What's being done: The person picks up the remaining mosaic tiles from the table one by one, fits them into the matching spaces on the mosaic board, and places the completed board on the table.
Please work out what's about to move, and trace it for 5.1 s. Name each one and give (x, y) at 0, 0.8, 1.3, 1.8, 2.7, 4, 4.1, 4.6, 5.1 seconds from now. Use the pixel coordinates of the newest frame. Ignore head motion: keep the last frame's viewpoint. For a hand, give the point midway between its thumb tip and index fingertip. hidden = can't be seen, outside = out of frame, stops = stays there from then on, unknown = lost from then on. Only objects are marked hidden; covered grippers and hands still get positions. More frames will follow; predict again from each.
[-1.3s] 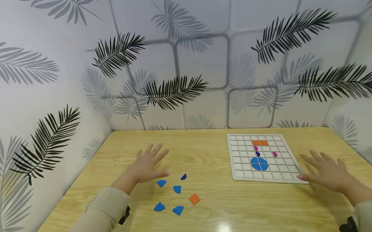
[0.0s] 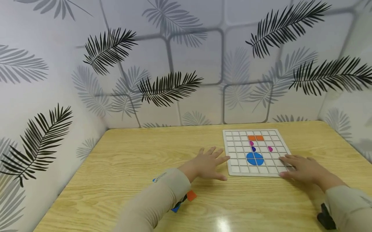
white grid mosaic board: (256, 151) (256, 151) (256, 152) (253, 153) (243, 158) (228, 165) stops
left hand: (226, 163) (238, 162) unknown
right hand: (273, 162) (272, 162) (272, 162) (269, 165) (266, 170) (255, 177) stops

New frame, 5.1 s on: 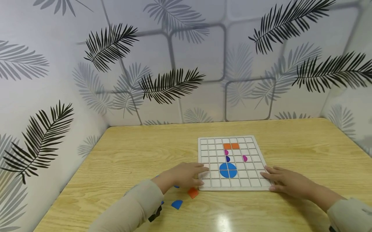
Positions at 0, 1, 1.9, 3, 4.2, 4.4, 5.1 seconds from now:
blue quarter-circle tile: (160, 177) (160, 177) (160, 177) (160, 177) (162, 178) (162, 176) (171, 173)
left hand: (206, 171) (185, 164) (165, 169) (163, 173) (166, 172) (166, 170) (175, 168)

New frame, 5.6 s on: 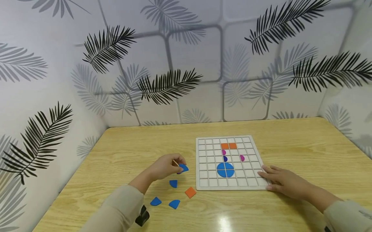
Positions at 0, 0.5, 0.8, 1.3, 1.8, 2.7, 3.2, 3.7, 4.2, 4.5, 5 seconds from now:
blue quarter-circle tile: (184, 168) (198, 163) (203, 162) (213, 164) (224, 165) (238, 167) (248, 171) (250, 172) stops
left hand: (186, 164) (198, 160) (203, 159) (212, 159) (222, 161) (237, 161) (246, 164) (248, 165) stops

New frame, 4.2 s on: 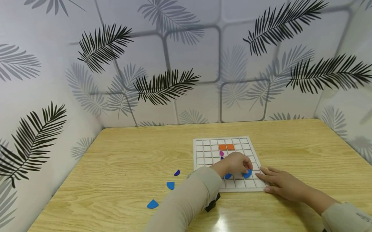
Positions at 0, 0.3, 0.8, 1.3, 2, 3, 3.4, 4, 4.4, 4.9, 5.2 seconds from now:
left hand: (246, 167) (245, 167) (245, 168) (246, 170) (245, 167) (242, 168) (240, 167) (233, 165) (221, 164) (205, 166) (196, 166)

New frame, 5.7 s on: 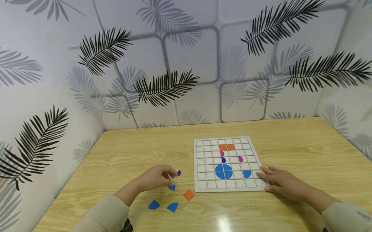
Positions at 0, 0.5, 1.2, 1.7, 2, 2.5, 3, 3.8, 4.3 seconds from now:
blue quarter-circle tile: (154, 205) (154, 205) (155, 204) (155, 204) (155, 204) (155, 203) (161, 194) (184, 182) (199, 175)
left hand: (178, 174) (167, 185) (160, 195) (160, 196) (160, 197) (160, 194) (165, 186) (185, 175) (199, 169)

